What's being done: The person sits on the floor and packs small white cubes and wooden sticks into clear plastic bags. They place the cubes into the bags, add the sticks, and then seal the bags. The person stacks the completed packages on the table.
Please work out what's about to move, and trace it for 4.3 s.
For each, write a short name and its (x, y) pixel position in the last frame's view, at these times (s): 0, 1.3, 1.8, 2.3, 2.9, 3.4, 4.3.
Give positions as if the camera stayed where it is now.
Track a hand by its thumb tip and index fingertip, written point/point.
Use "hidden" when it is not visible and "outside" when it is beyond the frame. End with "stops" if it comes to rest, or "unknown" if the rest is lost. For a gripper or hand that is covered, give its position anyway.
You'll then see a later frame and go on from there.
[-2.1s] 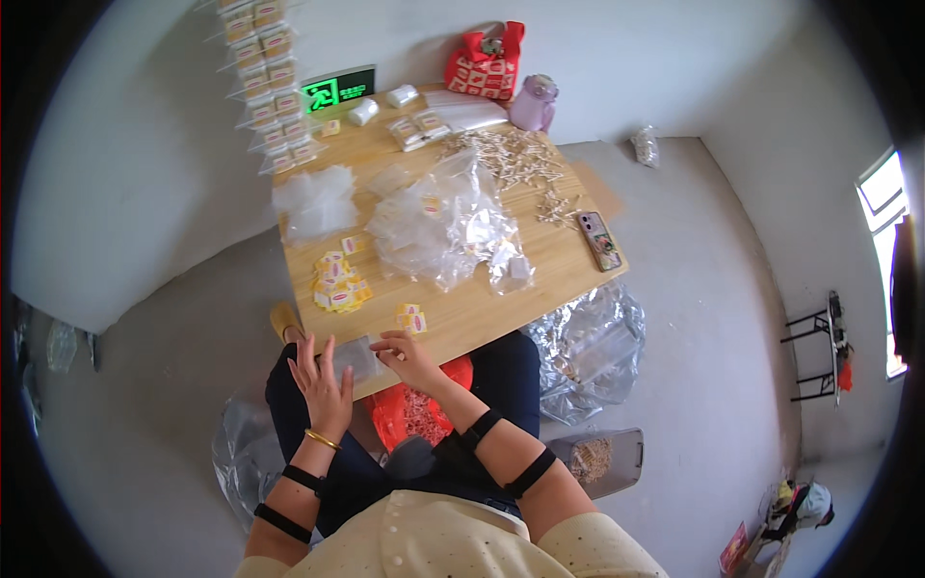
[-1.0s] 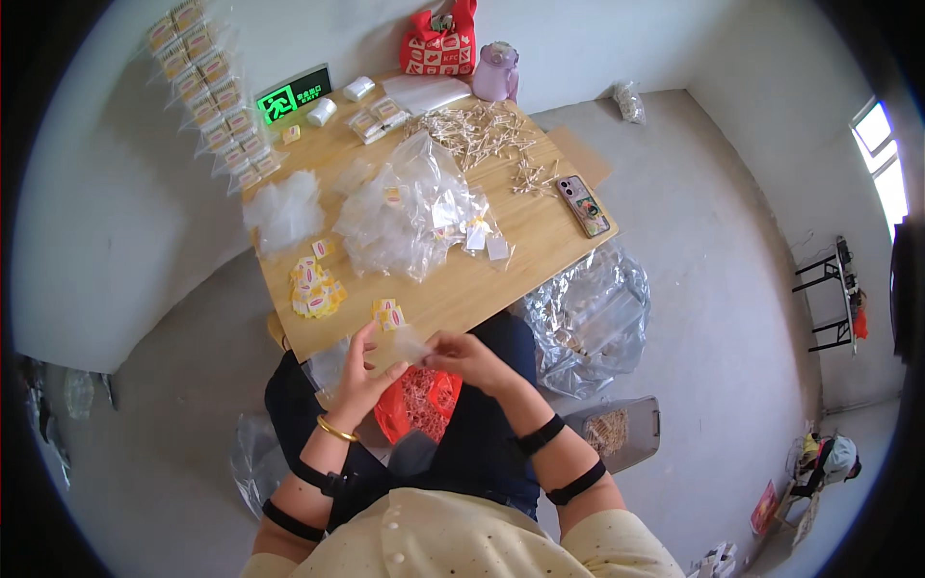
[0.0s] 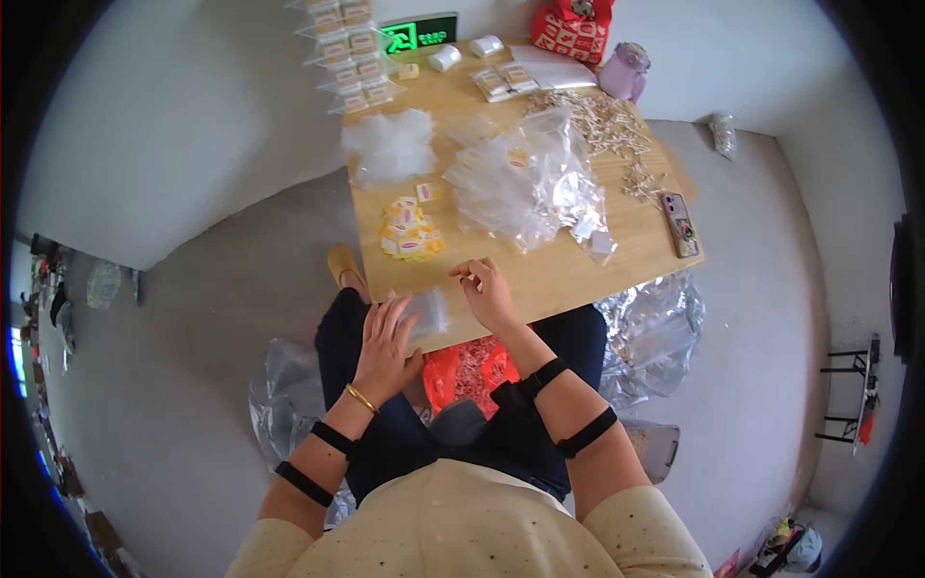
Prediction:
small clear plastic bag: hidden (499, 290) (440, 339) (398, 336) (409, 314) stops
small clear plastic bag: hidden (605, 253) (605, 253) (605, 253) (605, 253) (605, 253) (558, 275)
yellow and white label card: hidden (594, 250) (594, 250) (594, 250) (594, 250) (594, 250) (549, 273)
left hand: (418, 351)/(418, 308) (492, 290)/(489, 291) (443, 329)/(441, 332) (389, 329)/(389, 332) (375, 313)/(374, 308) (432, 349)/(426, 308) (501, 342)/(498, 325)
right hand: (464, 282)/(454, 275) (536, 302)/(530, 297) (504, 286)/(503, 283) (523, 293)/(509, 281) (535, 278)/(524, 263) (511, 304)/(505, 297) (562, 309)/(567, 282)

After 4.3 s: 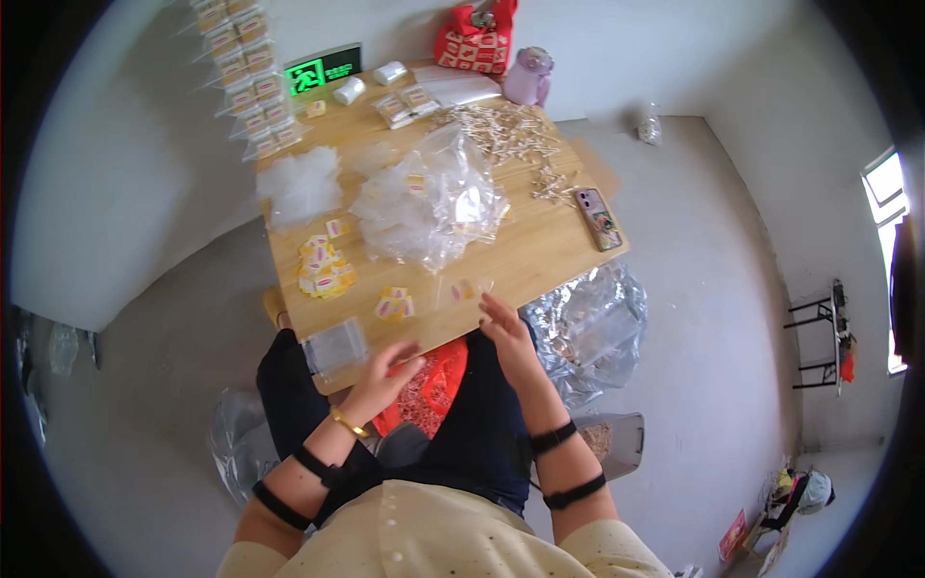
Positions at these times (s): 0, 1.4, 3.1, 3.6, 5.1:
small clear plastic bag: (471, 290) (401, 367) (399, 357) stops
yellow and white label card: (462, 290) (397, 360) (396, 358) (391, 346) (391, 357)
left hand: (423, 363)/(420, 347) (396, 358)/(400, 351) (391, 360)/(391, 368) (386, 356)/(385, 366) (383, 345)/(388, 346)
right hand: (482, 323)/(485, 296) (418, 356)/(420, 366) (406, 344)/(402, 338) (410, 341)/(402, 341) (410, 350)/(402, 356)

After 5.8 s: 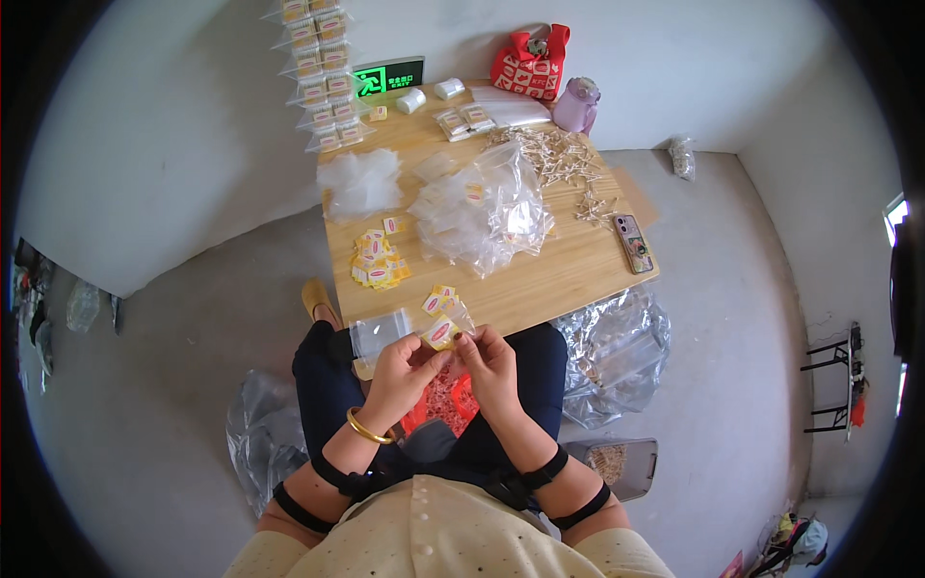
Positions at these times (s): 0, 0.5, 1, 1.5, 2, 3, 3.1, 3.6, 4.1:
small clear plastic bag: (448, 328) (443, 349) (428, 376) (429, 377) (370, 360) (390, 329) (390, 329) (390, 329) hidden
small clear plastic bag: hidden hidden hidden hidden hidden hidden hidden (426, 231) (383, 295)
yellow and white label card: (441, 332) (439, 346) (432, 365) (431, 362) (452, 299) (445, 296) hidden hidden hidden
left hand: (448, 354)/(445, 351) (429, 349)/(421, 342) (416, 366)/(410, 365) (421, 369)/(416, 371) (368, 368)/(358, 354) (415, 358)/(395, 318) (415, 359)/(395, 318) (419, 332)/(371, 276) (380, 287)/(379, 286)
right hand: (460, 337)/(456, 341) (464, 343)/(462, 333) (449, 355)/(449, 350) (452, 354)/(449, 355) (460, 298)/(471, 298) (453, 287)/(456, 281) (446, 262)/(447, 248) (442, 245)/(431, 231) (409, 314)/(405, 292)

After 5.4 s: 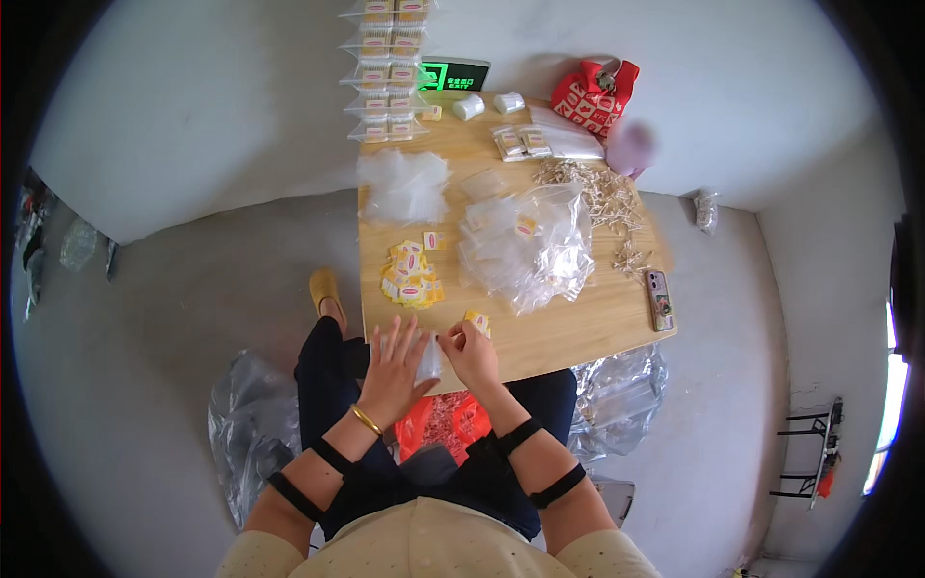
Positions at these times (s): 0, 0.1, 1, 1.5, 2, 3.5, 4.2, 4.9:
large clear zip bag: (551, 243) (551, 243) (551, 243) (551, 243) (551, 243) (624, 175) (577, 321) (559, 366)
pack of cotton swabs: hidden hidden hidden hidden hidden (568, 240) (528, 327) (518, 341)
small clear plastic bag: hidden hidden (479, 200) (413, 351) stops
left hand: (430, 374)/(422, 336) (438, 384)/(426, 338) (408, 342)/(383, 301) (404, 358)/(386, 321) (436, 394)/(421, 349) (505, 289)/(493, 261) (559, 364)/(532, 264) (513, 300)/(513, 299)
right hand: (444, 341)/(453, 337) (460, 323)/(468, 317) (472, 231)/(465, 226) (432, 357)/(447, 345) (475, 271)/(479, 256) (683, 199)/(686, 191) (633, 351)/(611, 344) (550, 370)/(528, 328)

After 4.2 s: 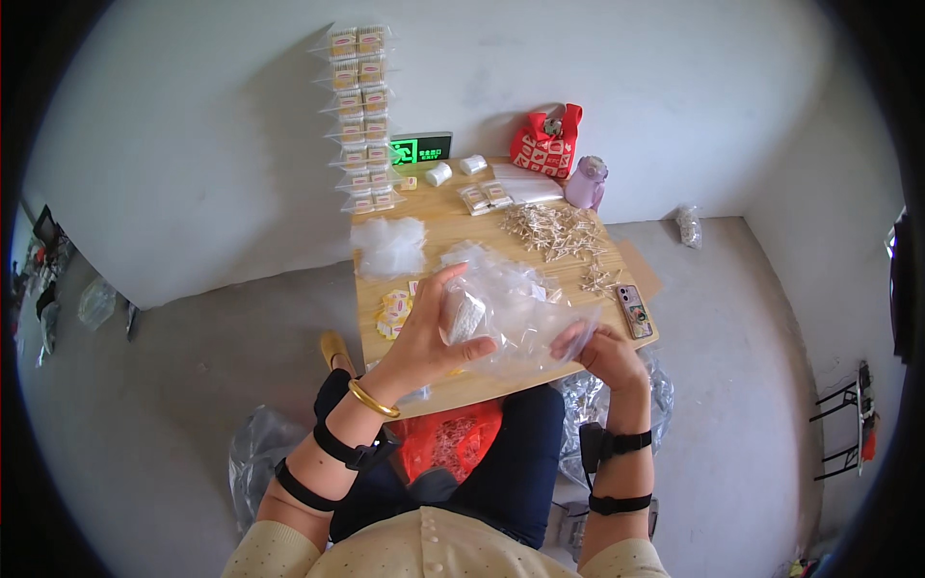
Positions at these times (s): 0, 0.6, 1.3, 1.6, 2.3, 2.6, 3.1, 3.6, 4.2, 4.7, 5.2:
large clear zip bag: (517, 318) (510, 359) (481, 350) (457, 343) (477, 318) (590, 132) (490, 168) stops
pack of cotton swabs: (464, 316) (468, 337) (481, 354) (531, 346) (563, 335) (620, 200) (518, 197) (456, 352) (458, 408) stops
left hand: (488, 338)/(464, 273) (453, 302)/(458, 305) (439, 294)/(432, 301) (387, 282)/(397, 294) (382, 274)/(395, 274) (383, 300)/(396, 303) (391, 324)/(394, 315) (444, 375)/(438, 345) (440, 417)/(439, 394) (451, 419)/(445, 398) (449, 421)/(444, 397)
right hand: (580, 339)/(558, 337) (499, 358)/(479, 330) (486, 371)/(482, 351) (538, 340)/(525, 328) (571, 335)/(570, 325) (624, 202)/(627, 202) (523, 192)/(523, 190) (466, 370)/(468, 335) (474, 424)/(468, 388) (476, 427)/(475, 396) (472, 423)/(474, 393)

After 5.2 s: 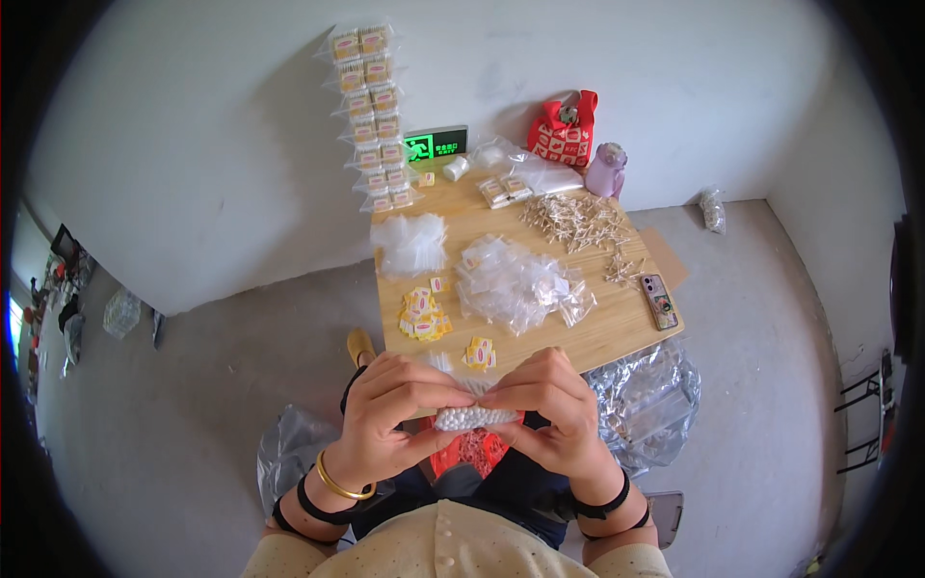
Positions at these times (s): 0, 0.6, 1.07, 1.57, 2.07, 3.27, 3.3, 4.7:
pack of cotton swabs: (474, 415) (469, 414) (450, 404) (452, 395) (445, 362) (484, 360) (493, 358) (456, 354)
left hand: (466, 424)/(461, 400) (460, 428)/(456, 406) (444, 413)/(432, 388) (443, 407)/(436, 378) (418, 374)/(404, 334) (465, 379)/(454, 338) (465, 379)/(454, 337) (452, 364)/(430, 321)
right hand: (489, 426)/(489, 397) (486, 425)/(493, 399) (477, 422)/(492, 398) (483, 412)/(499, 395) (471, 384)/(477, 357) (513, 333)/(523, 346) (519, 332)/(528, 344) (482, 378)/(481, 357)

